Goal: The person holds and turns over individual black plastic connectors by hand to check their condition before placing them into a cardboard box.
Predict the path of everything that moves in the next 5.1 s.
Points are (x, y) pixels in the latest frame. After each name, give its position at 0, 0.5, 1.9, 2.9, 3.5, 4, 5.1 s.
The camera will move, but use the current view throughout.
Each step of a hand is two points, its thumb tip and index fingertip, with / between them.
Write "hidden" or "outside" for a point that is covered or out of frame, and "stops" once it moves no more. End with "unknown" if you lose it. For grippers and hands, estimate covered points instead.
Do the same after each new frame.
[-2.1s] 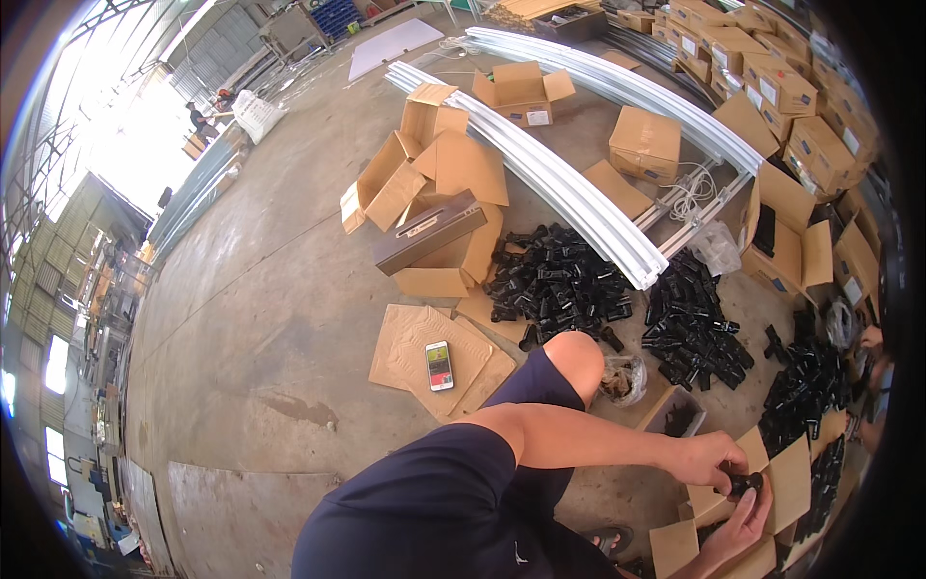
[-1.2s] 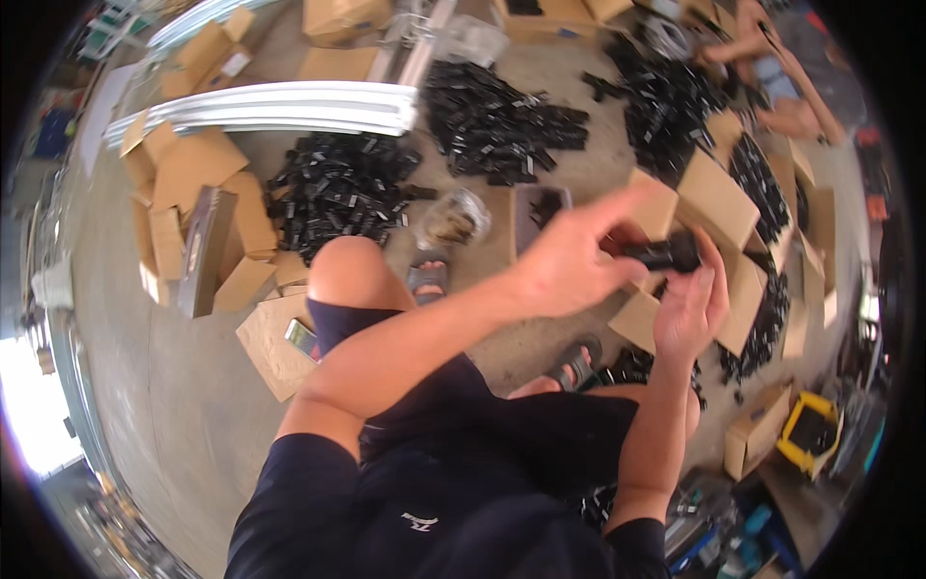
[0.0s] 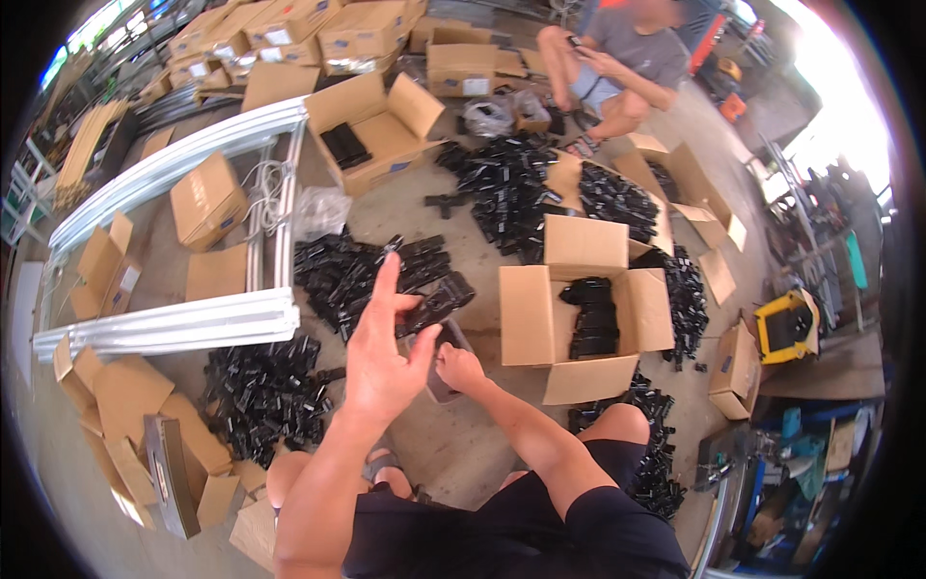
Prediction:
black pipe connector: (435, 303) (493, 326) (472, 313) (346, 294) (426, 285) (496, 306) (518, 322)
left hand: (431, 330)/(389, 257) (474, 347)/(470, 284) (462, 338)/(456, 308) (333, 325)/(341, 293) (419, 303)/(415, 281) (484, 322)/(482, 305) (506, 341)/(507, 316)
right hand: (439, 359)/(445, 355) (562, 304)/(555, 292) (525, 311)/(523, 304) (389, 404)/(391, 400) (467, 313)/(459, 306) (538, 314)/(532, 302) (527, 325)/(534, 328)

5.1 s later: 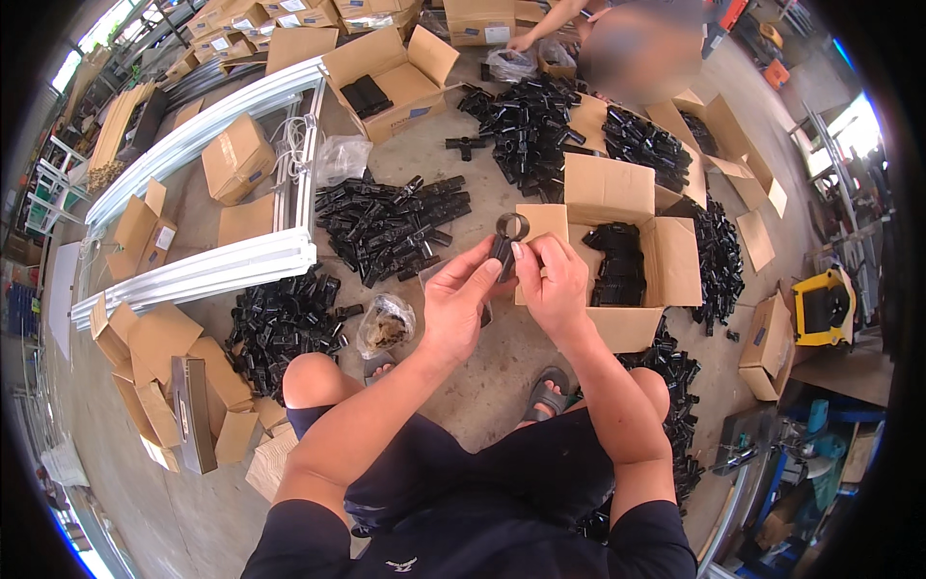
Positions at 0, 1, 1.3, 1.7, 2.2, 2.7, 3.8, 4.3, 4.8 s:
black pipe connector: (505, 245) (510, 240) (510, 240) (511, 243) (509, 242) (521, 245) (519, 236) (460, 206) hidden
left hand: (492, 263)/(495, 238) (494, 260)/(499, 236) (497, 260)/(503, 236) (497, 261)/(505, 240) (498, 259)/(504, 238) (503, 261)/(510, 241) (508, 254)/(506, 229) (451, 232)/(450, 199) (258, 302)/(250, 282)
right hand: (515, 247)/(523, 252) (517, 248)/(531, 255) (523, 244)/(533, 262) (523, 247)/(531, 250) (521, 247)/(531, 251) (529, 249)/(537, 260) (535, 243)/(532, 262) (521, 246)/(519, 278) (604, 206)/(594, 230)

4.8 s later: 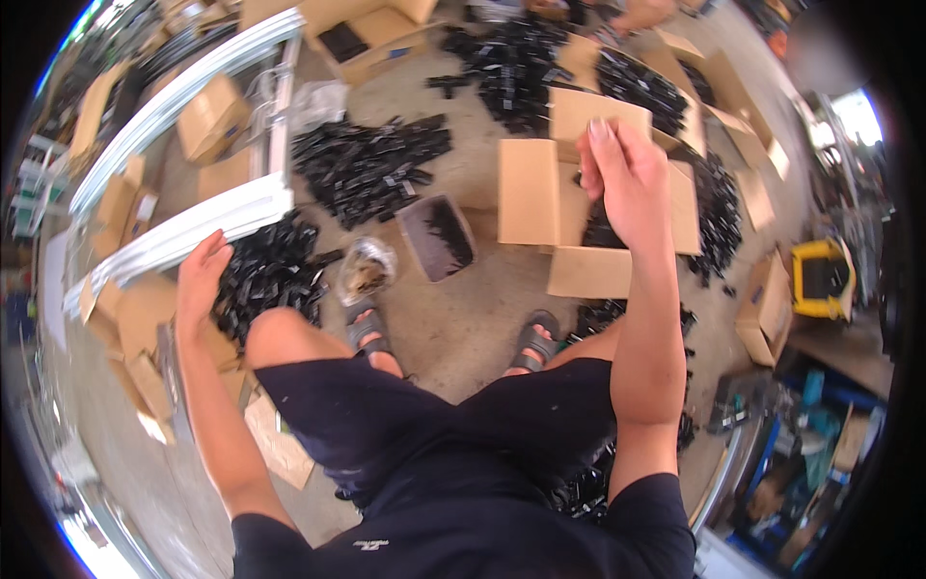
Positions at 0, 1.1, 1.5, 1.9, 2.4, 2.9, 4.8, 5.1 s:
black pipe connector: hidden (592, 234) (587, 210) (502, 191) (434, 207) (448, 231) (482, 230) (491, 221)
left hand: (229, 251)/(221, 232) (423, 289)/(429, 252) (449, 281)/(456, 244) (509, 206)/(522, 203) (412, 206)/(438, 207) (410, 221)/(440, 220) (471, 267)/(477, 217) (477, 263)/(472, 195)
right hand: (592, 124)/(582, 152) (594, 228)/(596, 223) (597, 201)/(602, 199) (528, 171)/(529, 156) (477, 193)/(469, 179) (462, 232)/(472, 206) (480, 246)/(490, 207) (501, 222)/(504, 192)

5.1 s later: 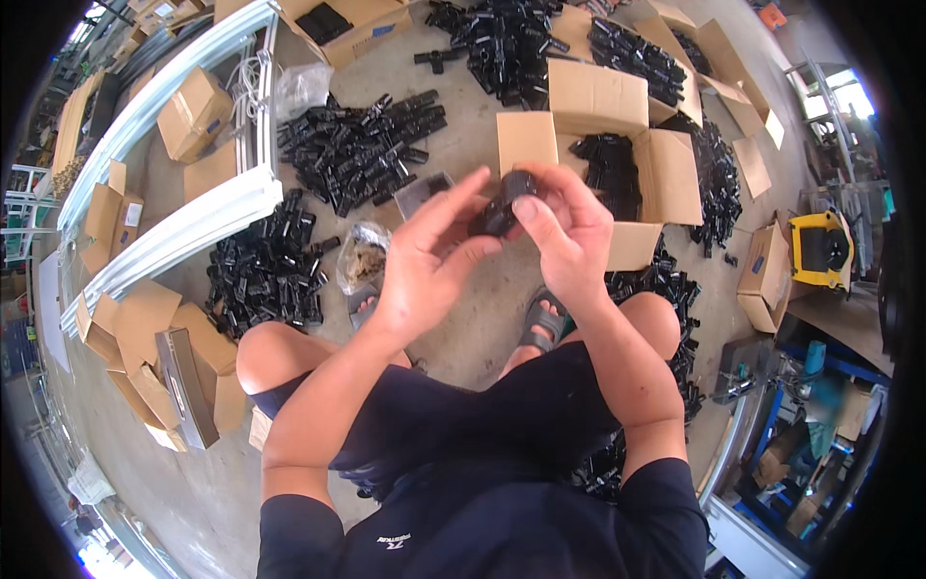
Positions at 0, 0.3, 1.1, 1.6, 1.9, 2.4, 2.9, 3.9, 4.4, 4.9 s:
black pipe connector: (505, 204) (443, 166) (354, 135) (401, 189) (415, 219) (423, 207) (271, 135) (413, 123) (406, 109) (439, 142)
small black bolt: hidden hidden hidden (446, 153) (420, 207) hidden hidden hidden hidden hidden
left hand: (492, 248)/(483, 177) (438, 208)/(377, 132) (363, 171)/(296, 106) (386, 220)/(372, 139) (406, 240)/(402, 158) (408, 238)/(403, 158) (269, 173)/(260, 141) (420, 141)/(403, 118) (413, 148)/(403, 122) (430, 165)/(431, 146)
right hand: (517, 205)/(518, 172) (478, 150)/(464, 159) (441, 240)/(445, 241) (459, 152)/(452, 137) (440, 212)/(430, 200) (441, 204)/(432, 183) (388, 248)/(396, 244) (404, 254)/(400, 244) (423, 149)/(417, 142) (470, 151)/(463, 136)

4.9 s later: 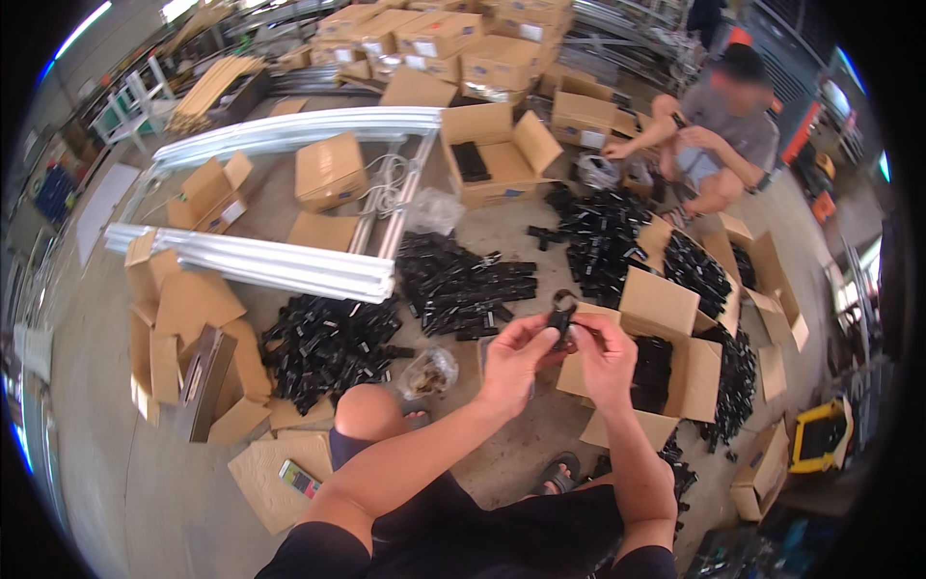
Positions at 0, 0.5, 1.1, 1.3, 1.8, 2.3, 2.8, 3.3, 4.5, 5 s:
black pipe connector: (560, 318) (566, 319) (570, 319) (572, 320) (577, 327) (574, 323) (577, 325) stops
left hand: (550, 332)/(554, 318) (551, 334)/(555, 319) (553, 335)/(556, 317) (555, 336)/(558, 318) (563, 344)/(566, 326) (563, 343)/(564, 327) (563, 342)/(566, 324) (566, 343)/(571, 325) stops
right hand: (577, 331)/(576, 320) (586, 332)/(587, 322) (589, 333)/(589, 325) (590, 334)/(590, 326) (590, 332)/(594, 335) (579, 334)/(590, 336) (586, 334)/(597, 337) stops

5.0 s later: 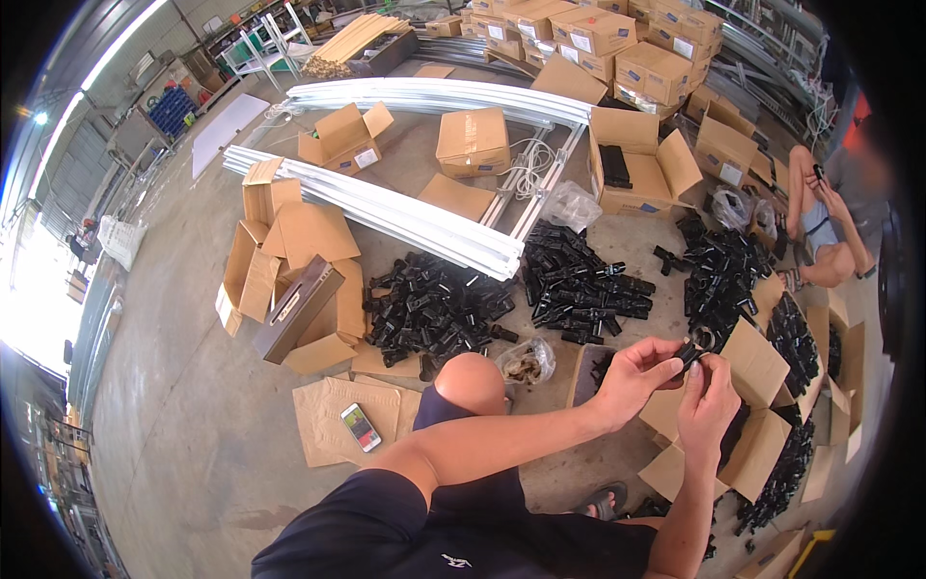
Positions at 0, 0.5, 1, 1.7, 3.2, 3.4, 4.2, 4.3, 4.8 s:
black pipe connector: (692, 350) (656, 293) hidden hidden hidden hidden hidden hidden hidden
black pipe connector: hidden hidden hidden (696, 449) (676, 380) (668, 400) (673, 392) (674, 394) (675, 400)
left hand: (675, 362)/(683, 347) (647, 300)/(652, 284) (435, 302)/(428, 293) (630, 379)/(641, 358) (669, 382)/(679, 385) (658, 387)/(670, 407) (657, 405)/(671, 386) (660, 410)/(673, 389) (657, 417)/(675, 393)
right hand: (702, 361)/(703, 366) (710, 365)/(710, 381) (699, 367)/(711, 382) (700, 440)/(704, 438) (688, 384)/(685, 365) (701, 392)/(679, 360) (676, 400)/(691, 377) (677, 400)/(692, 380) (674, 405)/(690, 385)

